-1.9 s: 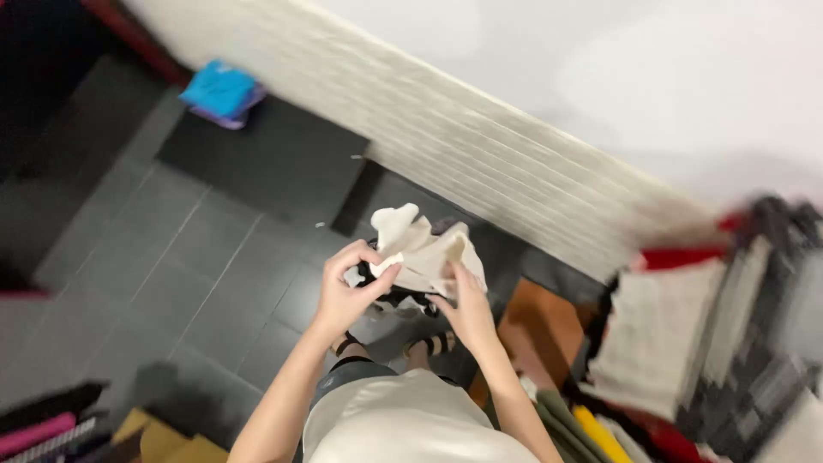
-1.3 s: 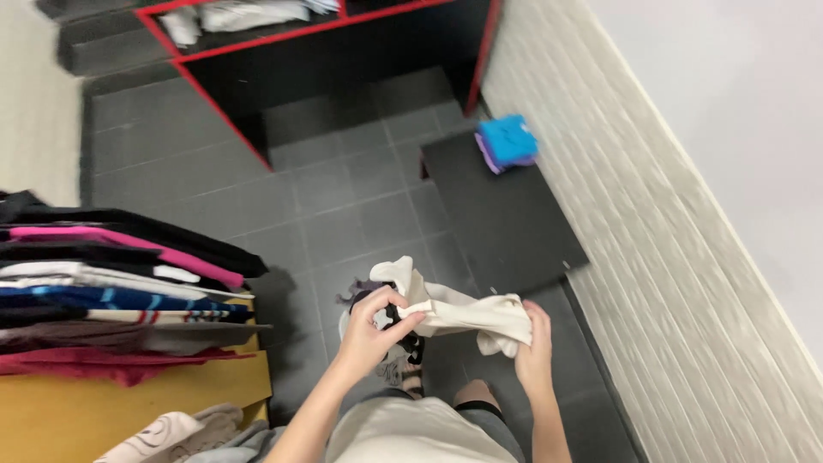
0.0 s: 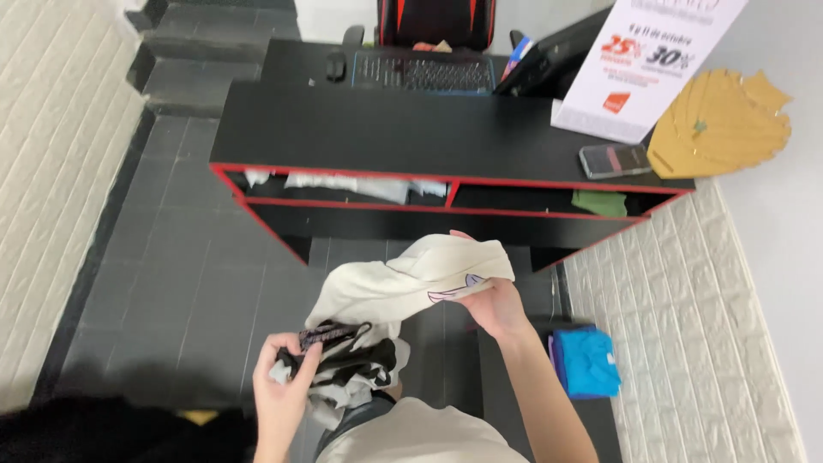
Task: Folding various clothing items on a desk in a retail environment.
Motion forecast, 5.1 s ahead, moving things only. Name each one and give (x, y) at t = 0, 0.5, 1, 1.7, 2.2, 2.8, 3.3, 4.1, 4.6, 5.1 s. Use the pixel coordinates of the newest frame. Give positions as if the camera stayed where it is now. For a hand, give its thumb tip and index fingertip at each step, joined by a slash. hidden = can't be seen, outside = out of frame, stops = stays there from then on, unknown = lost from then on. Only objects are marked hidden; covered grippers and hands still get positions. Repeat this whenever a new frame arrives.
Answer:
cream white garment: (409, 279) outside (408, 1) (374, 9) stops
white garment with black trim: (354, 360) (330, 51) outside (261, 36) (326, 51) outside (406, 21) outside stops
purple floral patterned garment: (328, 337) (305, 130) (296, 54) outside (205, 33) (273, 75) (286, 28) (237, 68) (268, 50) outside
light gray shirt with red and gray print: (337, 399) (317, 205) (326, 118) (272, 62) (245, 91) (313, 126) (319, 83) (253, 92) (232, 92) (265, 56)
gray Hellfire Club T-shirt with black sleeves: hidden hidden hidden hidden hidden hidden hidden (255, 120) (275, 116) (305, 109)
left hand: (314, 348)/(299, 357) (289, 193)/(277, 198) (288, 137)/(280, 143) (256, 88)/(246, 92) (224, 121)/(219, 133) (239, 149)/(253, 164) (265, 113)/(274, 127) (216, 137)/(228, 128) (207, 117)/(227, 117) (194, 83)/(200, 83)
right hand: (477, 254)/(452, 235) outside (430, 15)/outside (335, 175)/(323, 168) outside outside (403, 90)/(402, 79) (303, 110)/(300, 114) (341, 81)/(321, 79) outside

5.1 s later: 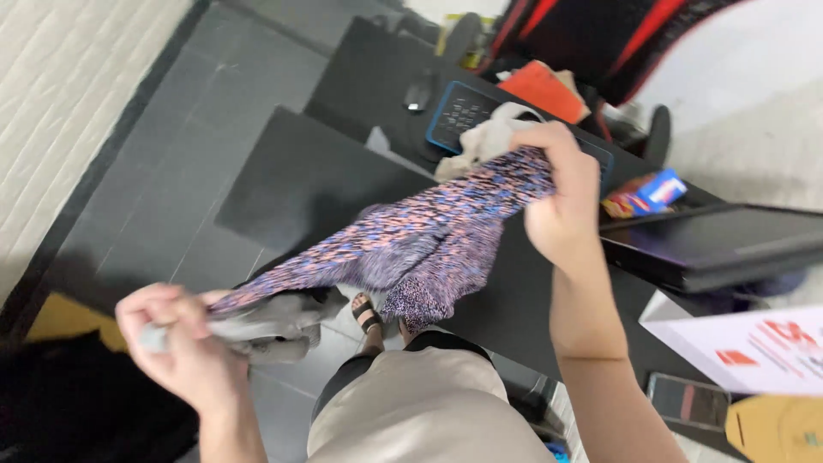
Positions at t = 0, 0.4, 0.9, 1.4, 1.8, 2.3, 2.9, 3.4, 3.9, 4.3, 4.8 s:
purple floral patterned garment: (418, 244) (525, 110) (503, 130) (487, 177) stops
light gray shirt with red and gray print: (270, 328) (357, 242) (413, 199) (409, 225) (444, 218) (544, 169) (455, 226) (584, 90) (519, 140) stops
gray Hellfire Club T-shirt with black sleeves: (326, 308) (360, 278) (394, 248) (388, 271) (387, 268) (368, 248) (369, 248) (397, 249) (424, 242) (404, 249) (341, 218)
left hand: (163, 297)/(172, 302) (303, 121)/(302, 117) (381, 116)/(388, 127) (401, 236)/(387, 190) (372, 213)/(373, 207) (270, 199)/(263, 189) (270, 202)/(262, 208) (303, 231)/(285, 215) (353, 222)/(372, 211) (351, 188)/(372, 206) (264, 147)/(294, 150)
right hand: (534, 190)/(509, 152) (682, 50)/(676, 34) (559, 131)/(563, 113) (441, 215)/(431, 179) (490, 188)/(485, 155) (529, 172)/(527, 147) (491, 237)/(479, 202) (588, 120)/(625, 83) (473, 177)/(478, 148) (391, 243)/(369, 212) (353, 261)/(372, 236)

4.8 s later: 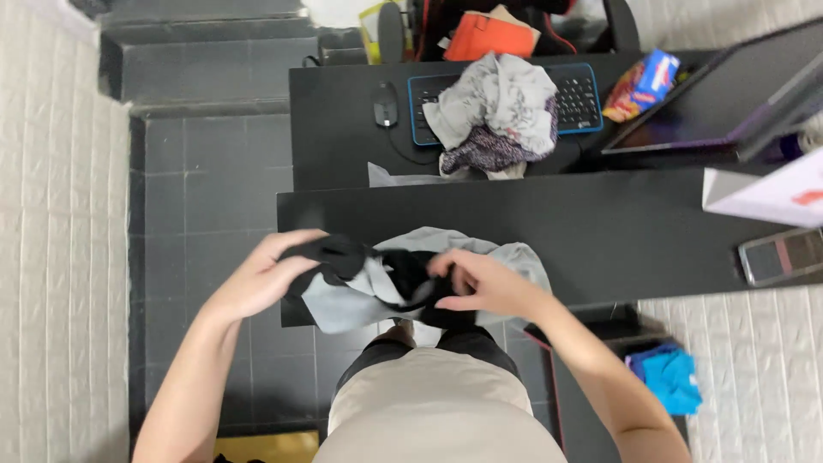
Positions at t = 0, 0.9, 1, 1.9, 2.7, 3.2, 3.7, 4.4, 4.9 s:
gray Hellfire Club T-shirt with black sleeves: (411, 277) (594, 374) (658, 429) outside outside (766, 349) (638, 282) (486, 245) (465, 243)
left hand: (319, 256)/(343, 243) (409, 226)/(444, 230) (452, 224)/(487, 232) (593, 304)/(603, 301) (598, 296)/(624, 287) unknown
right hand: (438, 305)/(440, 274) outside outside outside outside outside outside (475, 279)/(480, 255) (551, 221)/(569, 198)

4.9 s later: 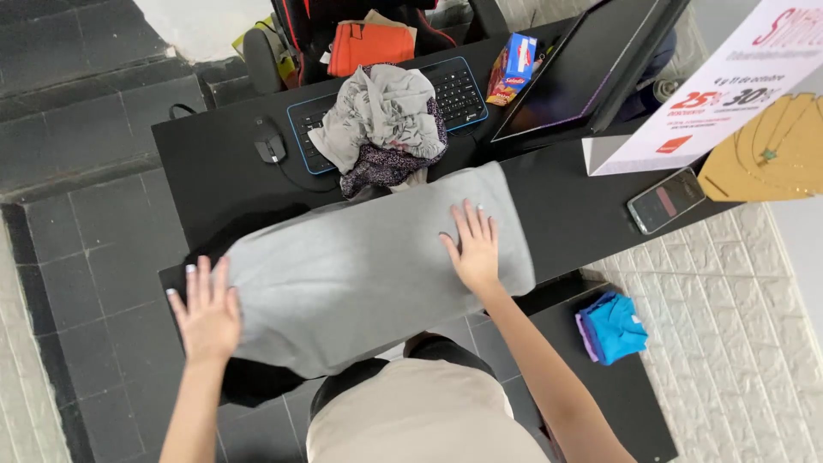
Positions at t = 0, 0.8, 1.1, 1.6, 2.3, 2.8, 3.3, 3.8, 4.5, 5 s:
gray Hellfire Club T-shirt with black sleeves: (366, 277) (375, 271) (380, 270) (381, 267) (381, 283) (372, 287) (367, 271) (374, 266) (379, 270) (375, 283)
left hand: (234, 290)/(226, 260) (295, 260)/(269, 236) (305, 256)/(275, 232) (251, 369)/(227, 383) (238, 400)/(232, 406) (228, 340)/(202, 333) (180, 241)/(177, 244) (279, 244)/(243, 225) (268, 378)/(239, 399) (241, 402)/(249, 418)
right hand: (445, 232)/(456, 205) (459, 189)/(465, 164) (450, 192)/(457, 163) (511, 253)/(525, 239) (529, 273)/(539, 268) (498, 246)/(509, 227) (459, 197)/(471, 167) (453, 192)/(465, 163) (533, 273)/(544, 273) (520, 295)/(526, 293)

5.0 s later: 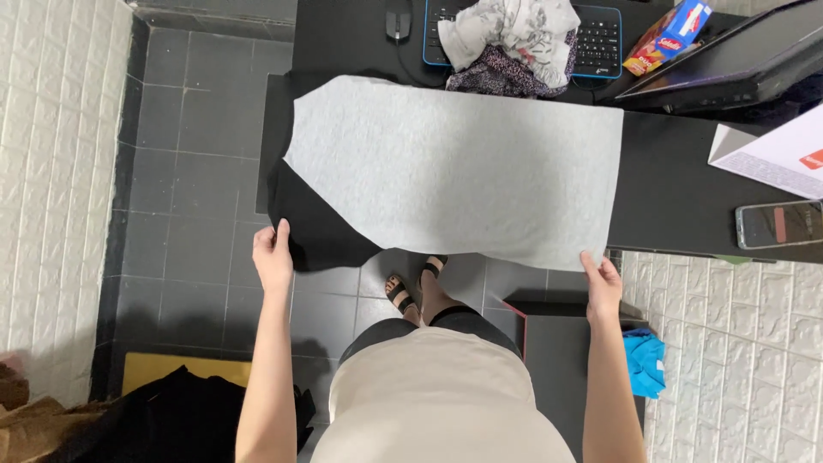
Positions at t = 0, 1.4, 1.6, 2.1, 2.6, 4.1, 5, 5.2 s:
gray Hellfire Club T-shirt with black sleeves: (447, 174) (446, 166) (449, 157) (453, 152) (453, 140) (438, 151) (427, 149) (438, 147)
left hand: (286, 225)/(286, 244) (269, 201)/(275, 208) (271, 160)/(275, 173) (287, 127)/(287, 137) (346, 160)/(322, 126) (290, 210)/(282, 207) (283, 212)/(280, 207) (279, 214)/(280, 208)
right hand: (579, 250)/(585, 252) (636, 242)/(639, 236) (631, 215)/(637, 205) (623, 175)/(627, 169) (569, 177)/(590, 147) (319, 135)/(298, 120) (376, 191)/(374, 195) (379, 205)/(373, 204)

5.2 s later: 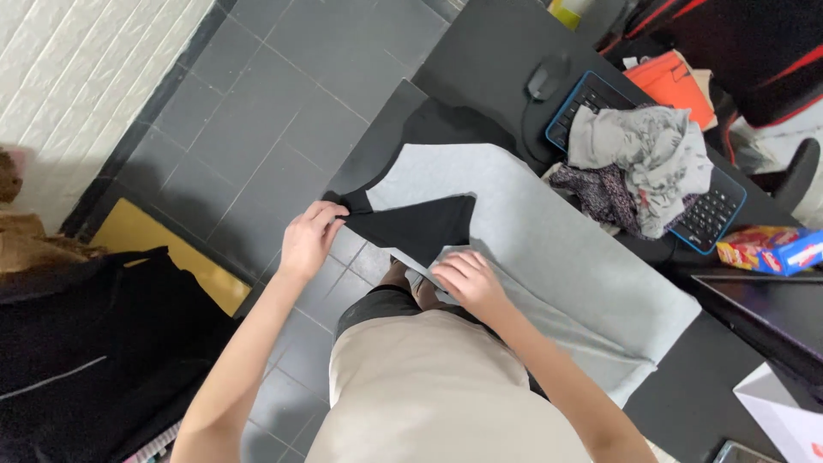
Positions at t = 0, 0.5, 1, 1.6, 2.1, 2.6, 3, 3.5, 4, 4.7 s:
gray Hellfire Club T-shirt with black sleeves: (521, 257) (528, 269) (529, 257) (527, 258) (533, 246) (538, 242) (563, 249) (523, 269) (526, 275) (527, 260)
left hand: (342, 222)/(345, 217) (338, 220)/(345, 214) (458, 242)/(478, 205) (479, 127)/(448, 95) (507, 96)/(475, 88) (494, 85)/(481, 65) (480, 96)/(473, 82) (405, 213)/(428, 172) (396, 218)/(416, 213) (462, 185)/(463, 149)
right hand: (436, 274)/(431, 270) (421, 274)/(420, 266) (574, 295)/(613, 280) (644, 261)/(655, 256) (636, 246)/(641, 240) (669, 263)/(685, 261) (707, 312)/(718, 309) (643, 348)/(649, 343) (654, 359)/(659, 355) (616, 308)/(658, 302)

